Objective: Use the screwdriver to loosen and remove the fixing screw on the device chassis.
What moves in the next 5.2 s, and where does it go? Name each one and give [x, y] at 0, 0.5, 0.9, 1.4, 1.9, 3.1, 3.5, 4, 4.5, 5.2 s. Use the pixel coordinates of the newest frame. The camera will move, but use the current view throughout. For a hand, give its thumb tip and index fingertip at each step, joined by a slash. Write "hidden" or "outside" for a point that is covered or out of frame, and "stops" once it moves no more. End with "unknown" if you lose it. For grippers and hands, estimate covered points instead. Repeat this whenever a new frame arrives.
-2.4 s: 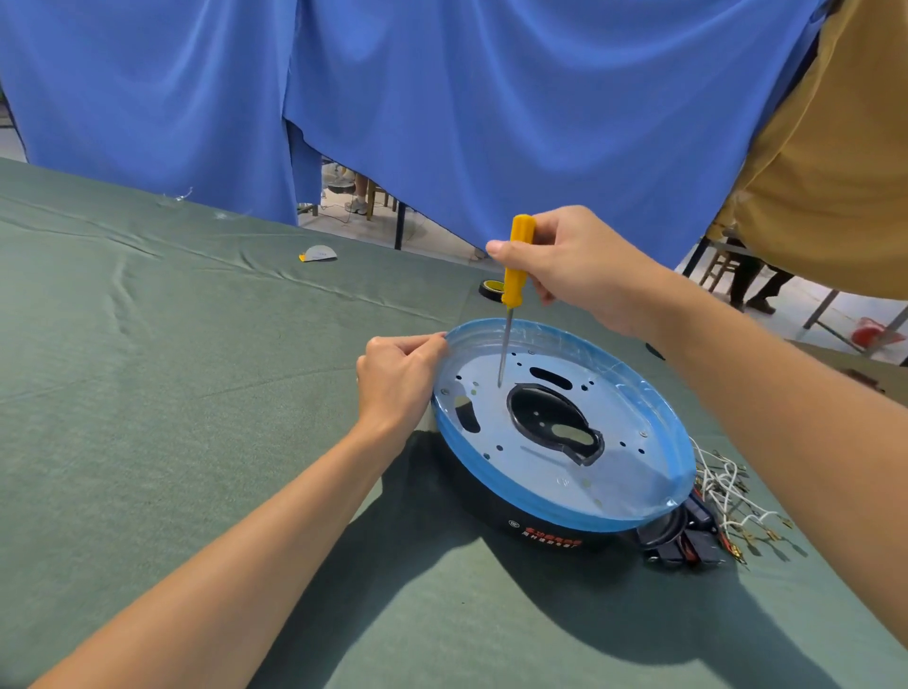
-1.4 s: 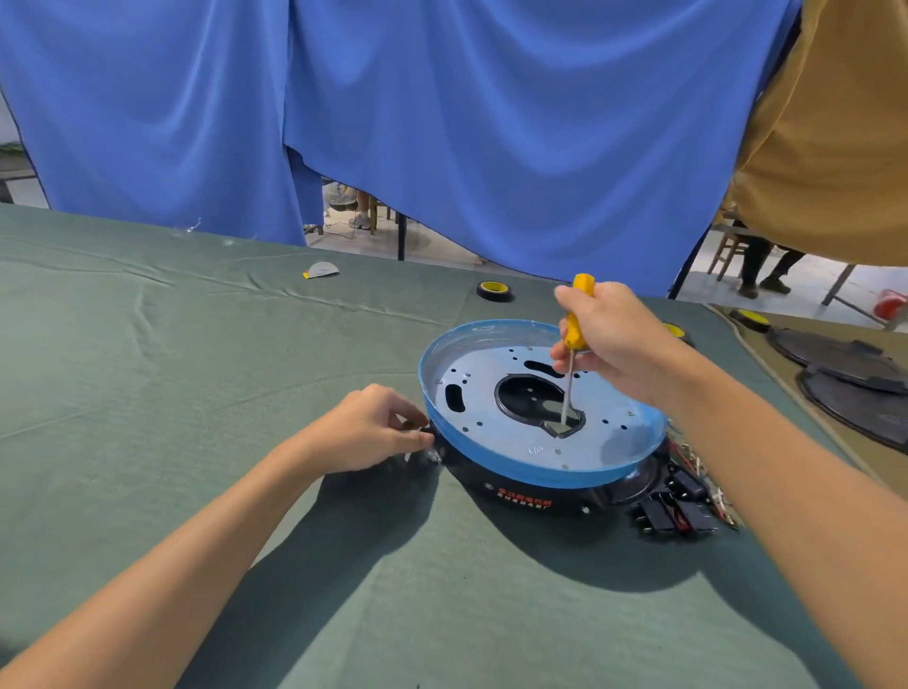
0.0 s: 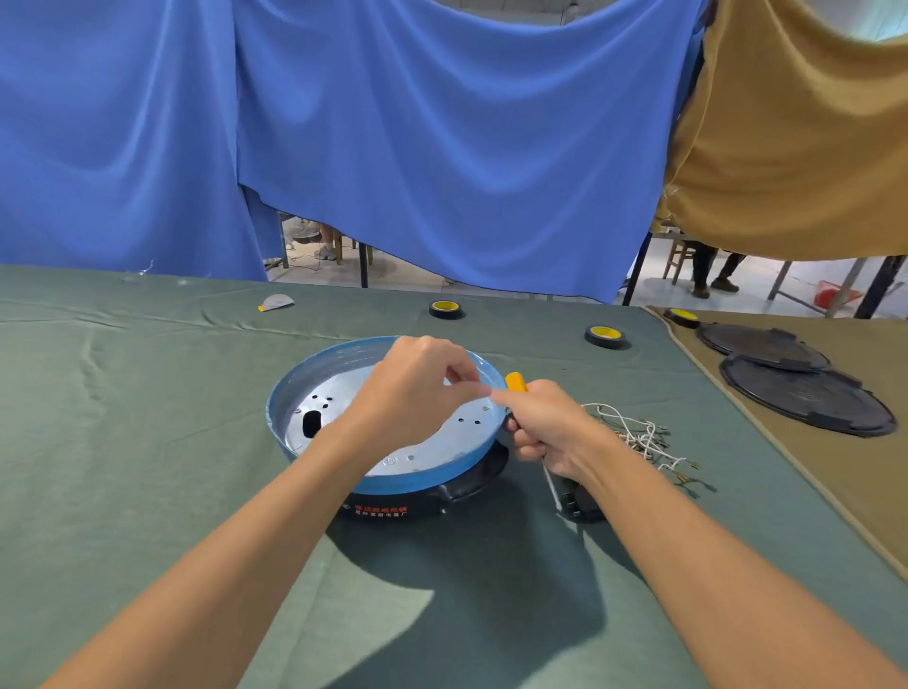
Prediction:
yellow-handled screwdriver: [533, 433] [601, 429] [546, 422] [504, 328] [342, 316] [308, 343] [299, 345] [298, 344] [284, 348] [307, 339]
left hand: [488, 384]/[476, 388] [560, 402]/[552, 398] [531, 404]/[510, 375] [285, 336]/[295, 329] [292, 369]/[302, 389] [292, 369]/[307, 383] [289, 367]/[300, 387] [291, 408]/[303, 409] stops
right hand: [495, 401]/[499, 404] [549, 410]/[552, 411] [526, 437]/[529, 439] [483, 343]/[496, 364] [306, 263]/[326, 329] [276, 327]/[306, 317] [265, 334]/[299, 315] [296, 341]/[290, 329] [283, 345]/[271, 336] [288, 322]/[300, 325]

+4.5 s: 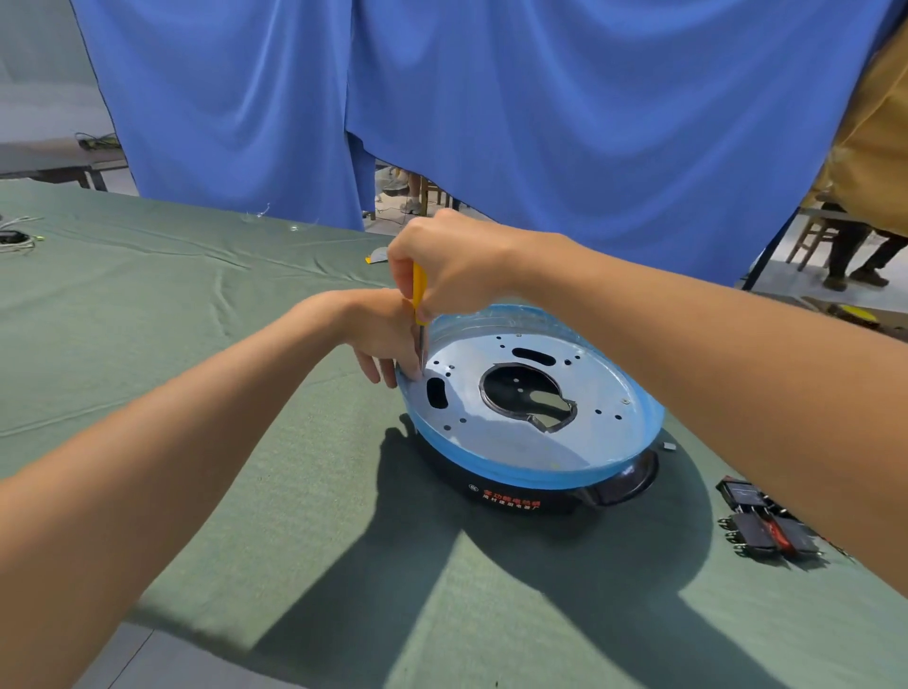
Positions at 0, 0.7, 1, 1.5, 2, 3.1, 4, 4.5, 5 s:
yellow-handled screwdriver: [420, 310] [442, 303] [452, 309] [458, 363] [480, 385] [449, 388] [479, 378] [535, 362] [548, 361]
left hand: [415, 375]/[419, 367] [415, 374]/[427, 374] [412, 374]/[426, 375] [403, 374]/[421, 380] [406, 372]/[422, 381] [406, 369]/[421, 378] [416, 359]/[416, 361] [443, 355]/[422, 354] [420, 342]/[421, 353]
right hand: [419, 307]/[409, 296] [425, 282]/[435, 287] [431, 288]/[443, 294] [454, 345]/[484, 362] [463, 372]/[503, 398] [446, 385]/[472, 400] [470, 360]/[501, 396] [522, 344]/[539, 393] [528, 339]/[538, 385]

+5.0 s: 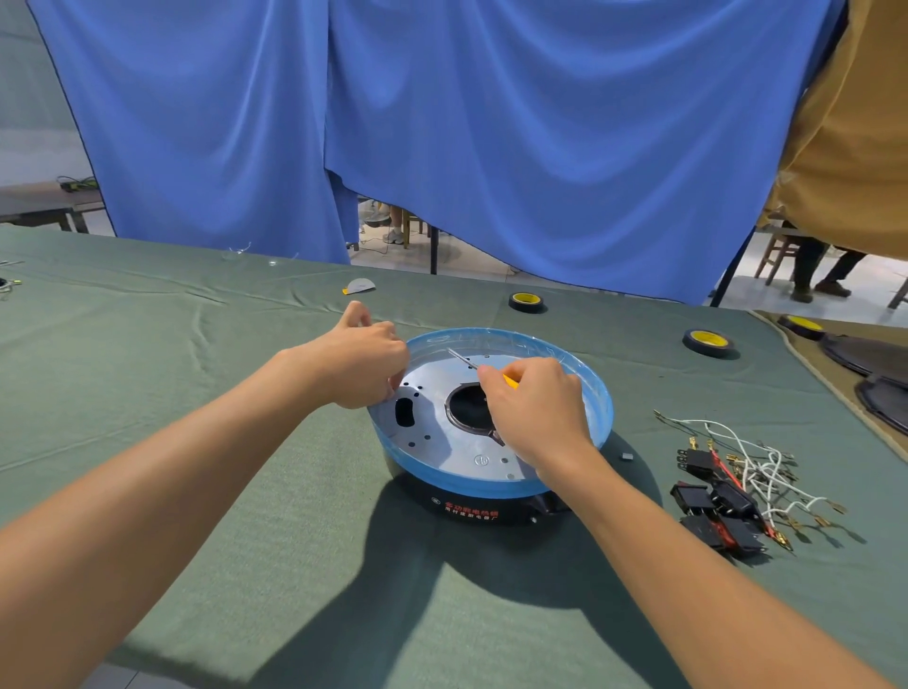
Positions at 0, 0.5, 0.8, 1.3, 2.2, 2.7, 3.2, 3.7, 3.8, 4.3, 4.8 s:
yellow-handled screwdriver: [506, 379] [514, 335] [610, 326] [719, 384] [652, 397] [612, 399] [621, 387] [601, 371] [594, 364] [643, 337] [619, 341]
long metal screw: hidden [408, 371] [501, 353] [656, 403] [632, 451] stops
left hand: [389, 367]/[391, 377] [415, 338]/[400, 345] [498, 318]/[489, 327] [653, 367]/[638, 375] [593, 422]/[570, 423] [529, 450]/[510, 446] [561, 471]/[517, 451] [599, 455]/[515, 434] [603, 461]/[545, 420] [603, 434]/[523, 426] [602, 429]/[527, 431]
right hand: [487, 360]/[500, 403] [519, 327]/[504, 360] [555, 328]/[578, 340] [651, 394]/[652, 389] [636, 418]/[639, 426] [608, 423]/[616, 426] [590, 395]/[616, 414] [584, 385]/[572, 395] [568, 369]/[570, 384] [634, 318]/[652, 310] [610, 309]/[616, 300]

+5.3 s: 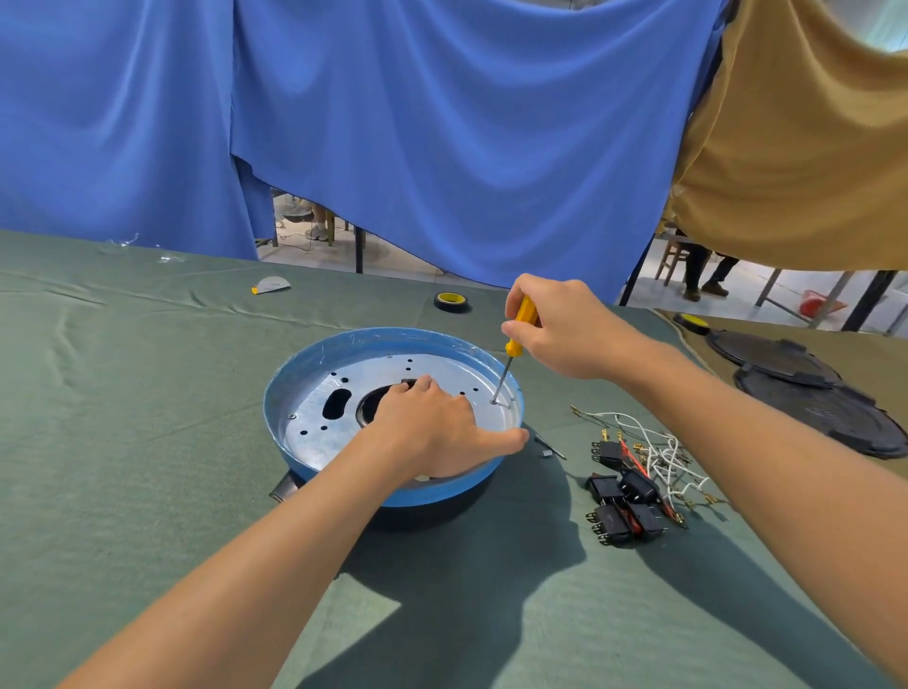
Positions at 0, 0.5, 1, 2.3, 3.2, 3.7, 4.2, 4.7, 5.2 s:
left hand: [522, 428]/[449, 435] [519, 436]/[444, 444] [512, 437]/[435, 439] stops
right hand: [497, 320]/[508, 318] [500, 332]/[505, 333] [500, 318]/[512, 319] [483, 311]/[511, 318] [491, 328]/[519, 335] [511, 350]/[522, 345] [497, 326]/[550, 348] [494, 349]/[516, 343] [496, 348]/[528, 349]

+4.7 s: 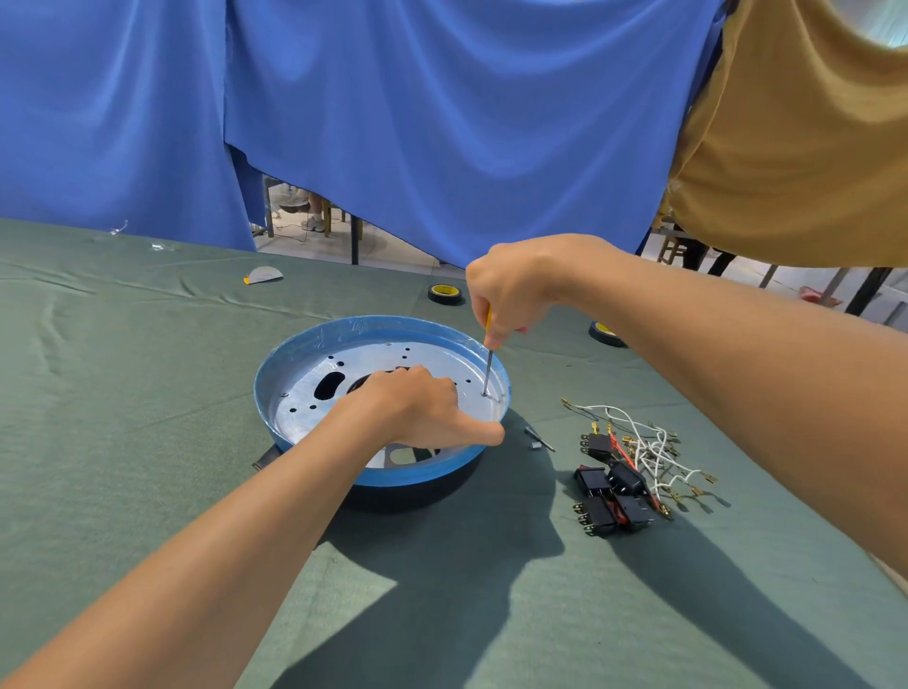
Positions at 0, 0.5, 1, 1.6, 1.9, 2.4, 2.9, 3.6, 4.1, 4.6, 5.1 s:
left hand: [496, 432]/[428, 438] [495, 429]/[431, 438] [499, 430]/[430, 439] [501, 430]/[437, 427] [500, 426]/[436, 424] [500, 428]/[437, 416] [504, 429]/[437, 428] [479, 401]/[474, 392] [449, 377]/[481, 388] stops
right hand: [483, 341]/[506, 335] [486, 340]/[518, 341] [478, 344]/[487, 340] [456, 238]/[480, 294] [498, 242]/[520, 285] [491, 248]/[498, 279] [446, 265]/[496, 289] [484, 322]/[510, 326] [476, 328]/[518, 334] [499, 338]/[488, 340] [479, 322]/[517, 328]

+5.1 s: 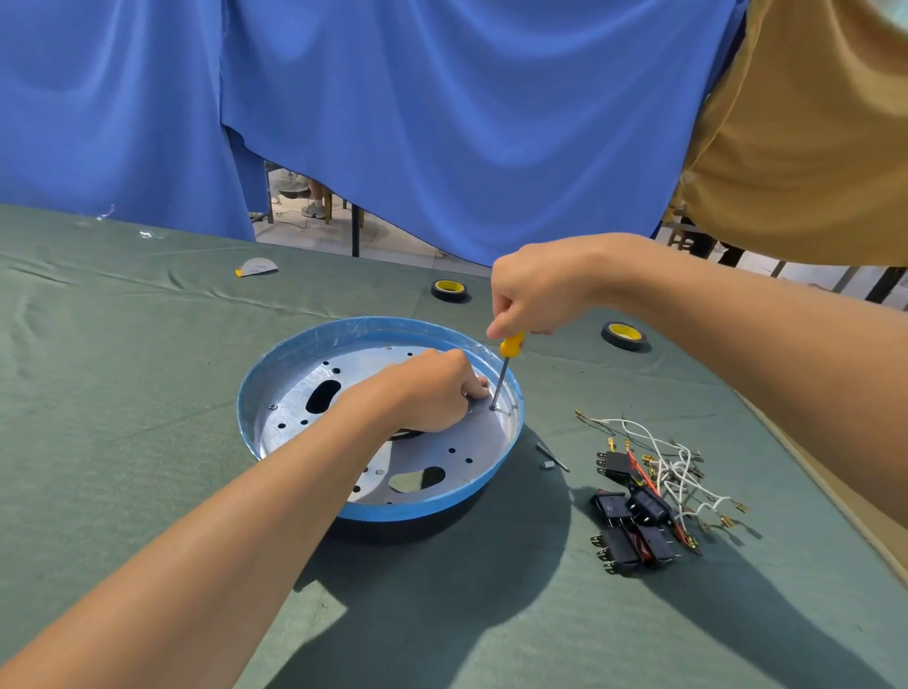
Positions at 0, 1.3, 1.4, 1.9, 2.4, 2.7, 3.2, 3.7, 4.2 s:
right hand: [490, 330]/[532, 339] [473, 340]/[532, 349] [498, 322]/[545, 351] [516, 354]/[501, 353] [503, 344]/[540, 346] [488, 344]/[512, 345] [505, 340]/[513, 337] [493, 336]/[508, 329] [498, 328]/[532, 331]

